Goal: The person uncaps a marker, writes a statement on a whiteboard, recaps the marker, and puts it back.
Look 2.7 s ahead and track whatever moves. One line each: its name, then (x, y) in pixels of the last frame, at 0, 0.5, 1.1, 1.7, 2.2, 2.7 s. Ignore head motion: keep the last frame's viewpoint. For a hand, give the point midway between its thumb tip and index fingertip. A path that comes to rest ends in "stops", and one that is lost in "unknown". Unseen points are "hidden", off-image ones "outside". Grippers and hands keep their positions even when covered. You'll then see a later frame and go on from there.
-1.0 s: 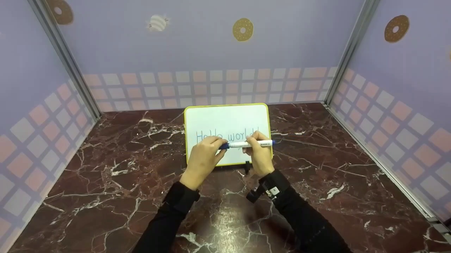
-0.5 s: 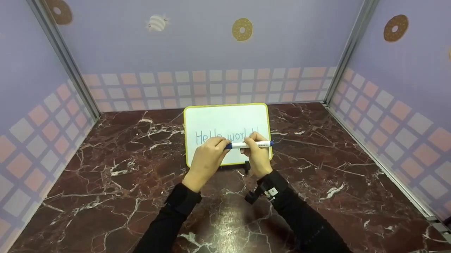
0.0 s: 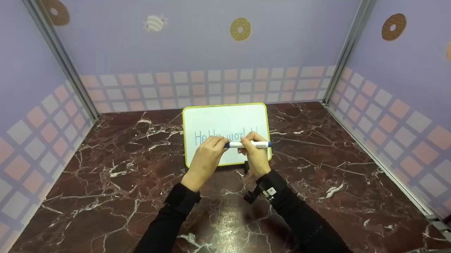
white marker with blue end: (248, 145) (243, 140) (239, 138) (241, 140) (242, 140) hidden
blue marker cap: (225, 145) (222, 140) (218, 139) (221, 140) (223, 140) hidden
left hand: (225, 142) (222, 138) (216, 136) (219, 137) (221, 137) unknown
right hand: (241, 138) (244, 125) (233, 137) stops

